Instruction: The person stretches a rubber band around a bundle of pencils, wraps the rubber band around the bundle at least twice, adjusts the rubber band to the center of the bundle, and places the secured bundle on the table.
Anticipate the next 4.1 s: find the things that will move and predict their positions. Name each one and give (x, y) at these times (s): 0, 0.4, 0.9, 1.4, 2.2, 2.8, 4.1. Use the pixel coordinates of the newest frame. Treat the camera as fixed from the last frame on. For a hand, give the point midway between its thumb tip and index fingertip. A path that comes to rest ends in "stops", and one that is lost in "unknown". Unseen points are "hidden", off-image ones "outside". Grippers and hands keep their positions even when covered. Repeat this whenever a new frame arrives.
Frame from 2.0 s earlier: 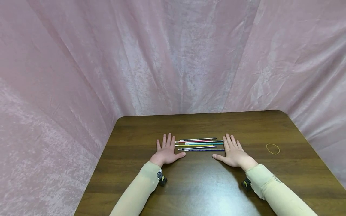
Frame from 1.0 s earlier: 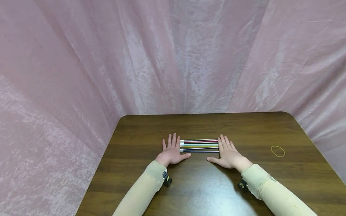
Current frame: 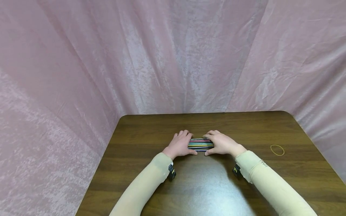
left hand: (194, 144) (193, 146) (193, 146) (192, 149) (193, 149) (192, 151) (196, 142)

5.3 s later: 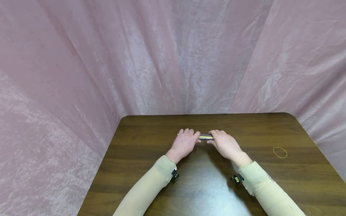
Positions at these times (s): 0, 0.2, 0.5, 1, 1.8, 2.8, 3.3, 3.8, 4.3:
bundle of colored pencils: (201, 137) (198, 137) (196, 137) (197, 139) (195, 140) stops
left hand: (197, 138) (194, 138) (192, 138) (192, 140) (190, 142) stops
right hand: (206, 138) (208, 136) (213, 137) (212, 141) (211, 140) (210, 140) (212, 139) (211, 143) (212, 140)

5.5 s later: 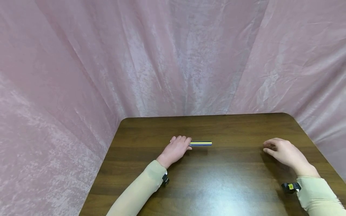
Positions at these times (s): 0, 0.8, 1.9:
yellow rubber band: hidden (276, 151) (237, 145)
right hand: (260, 147) (276, 157) (238, 144)

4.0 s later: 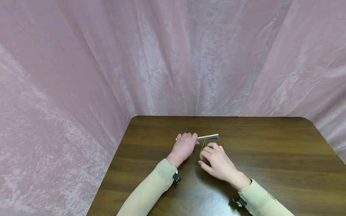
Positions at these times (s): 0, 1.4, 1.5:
right hand: (199, 161) (209, 136) (211, 136)

